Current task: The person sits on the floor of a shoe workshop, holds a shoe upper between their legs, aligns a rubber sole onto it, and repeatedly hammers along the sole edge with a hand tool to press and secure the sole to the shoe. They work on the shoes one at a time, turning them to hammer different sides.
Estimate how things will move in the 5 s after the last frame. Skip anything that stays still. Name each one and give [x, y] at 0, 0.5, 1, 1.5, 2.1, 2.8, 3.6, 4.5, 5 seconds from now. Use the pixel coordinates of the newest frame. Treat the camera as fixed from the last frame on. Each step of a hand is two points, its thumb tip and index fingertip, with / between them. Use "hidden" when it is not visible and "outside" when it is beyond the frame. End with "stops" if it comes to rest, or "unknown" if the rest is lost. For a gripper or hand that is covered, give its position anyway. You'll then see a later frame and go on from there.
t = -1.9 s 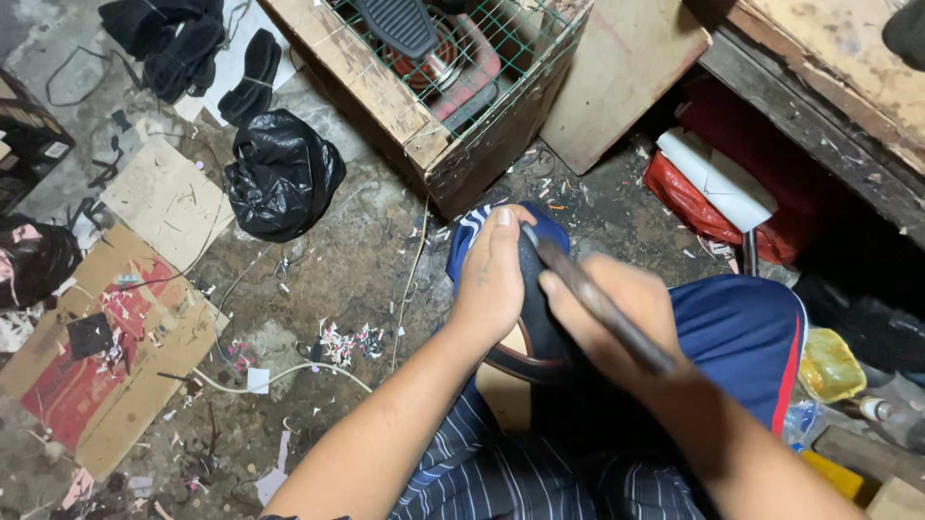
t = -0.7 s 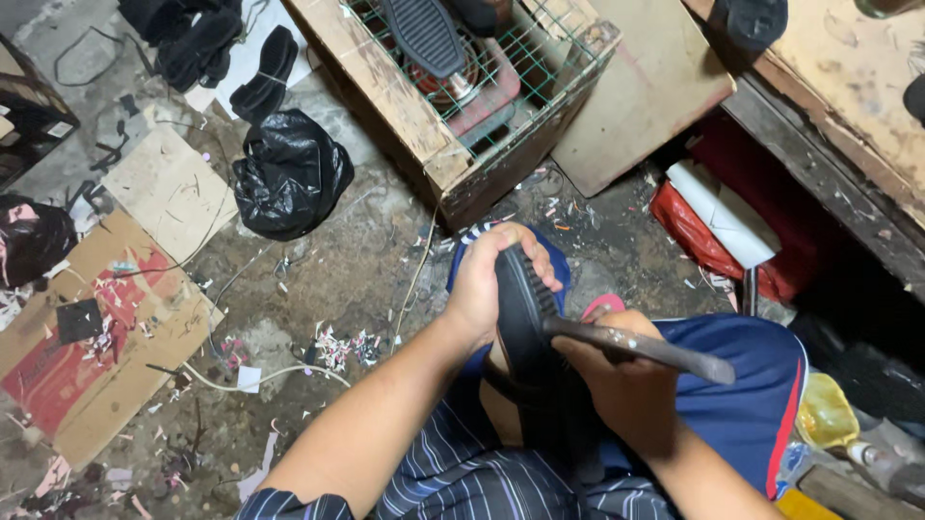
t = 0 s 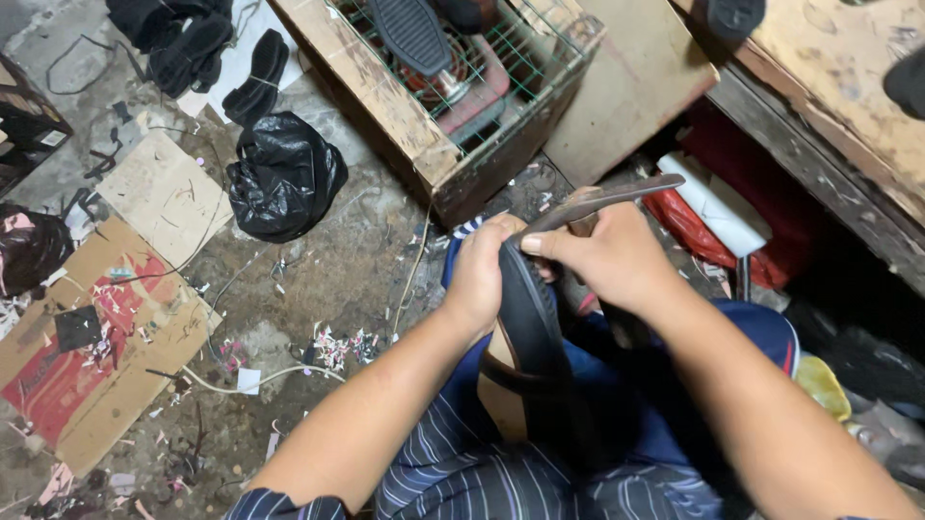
black-soled sandal with brown strap: [538, 347] [592, 345] [594, 346] [688, 352] [646, 361] [646, 376] [618, 320] [621, 307] [622, 311]
metal hammer with wooden handle: [593, 204] [759, 331] [853, 388] [857, 381] [775, 453] [753, 373] hidden [728, 350] [692, 334]
left hand: [508, 230]/[531, 247] [633, 398]/[602, 308] [646, 382]/[626, 292] [675, 398]/[678, 288] [640, 421]/[648, 336] [646, 439]/[663, 353] [606, 324]/[677, 295] [617, 309]/[675, 272] [591, 309]/[613, 237]
right hand: [533, 249]/[543, 256] [651, 362]/[681, 354] [740, 406]/[762, 386] [726, 405]/[785, 356] [717, 439]/[739, 417] [686, 395]/[692, 385] [730, 405]/[744, 389] [714, 403]/[723, 399] [681, 399]/[714, 390]

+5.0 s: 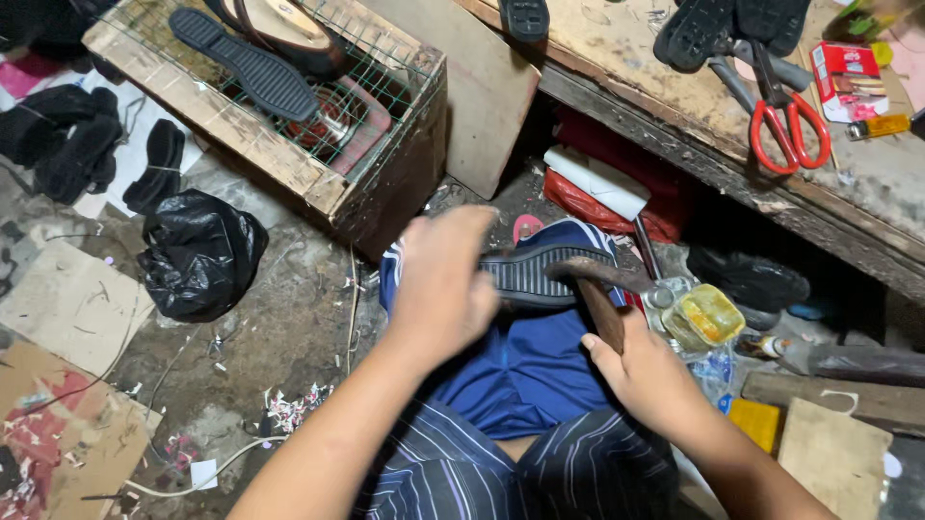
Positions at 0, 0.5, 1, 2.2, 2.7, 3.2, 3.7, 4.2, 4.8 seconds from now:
black-soled sandal with brown strap: [509, 279] [510, 274] [526, 277] [470, 326] [506, 336] [535, 353] [512, 325] [518, 329] [484, 320]
metal hammer with wooden handle: [596, 293] [543, 305] [524, 275] [698, 219] [624, 367] [634, 389] [621, 345] [606, 373] [592, 338]
left hand: [486, 286]/[480, 218] [449, 273]/[431, 245] [440, 261]/[453, 248] [485, 367]/[492, 289] [515, 366]/[530, 315] [547, 373]/[557, 334] [527, 339]/[532, 300] [539, 339]/[540, 290] [481, 260]/[488, 256]
right hand: [601, 351]/[628, 336] [554, 355]/[577, 333] [536, 336]/[558, 326] [677, 268]/[689, 213] [571, 375]/[595, 353] [581, 388]/[625, 366] [565, 344]/[602, 336] [571, 355]/[590, 337] [559, 332]/[566, 325]

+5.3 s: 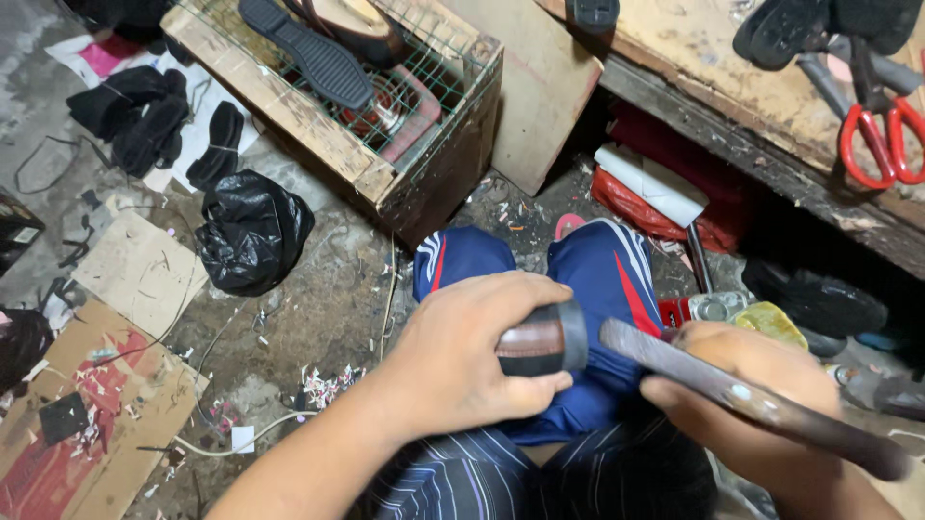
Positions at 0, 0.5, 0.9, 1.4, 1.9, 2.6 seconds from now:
black-soled sandal with brown strap: [538, 341] [515, 339] [510, 346] [526, 349] [526, 348] [537, 346]
metal hammer with wooden handle: [734, 393] [678, 426] [720, 360] [644, 340] [618, 325] [613, 306]
left hand: [555, 382]/[555, 296] [533, 371]/[544, 303] [527, 379]/[531, 307] [499, 263]/[519, 274] [510, 253]/[518, 287] [525, 258]/[529, 285]
right hand: [648, 389]/[678, 383] [598, 402]/[650, 397] [625, 359]/[659, 361] [592, 350]/[606, 335] [556, 320]/[581, 329] [549, 317]/[585, 317]

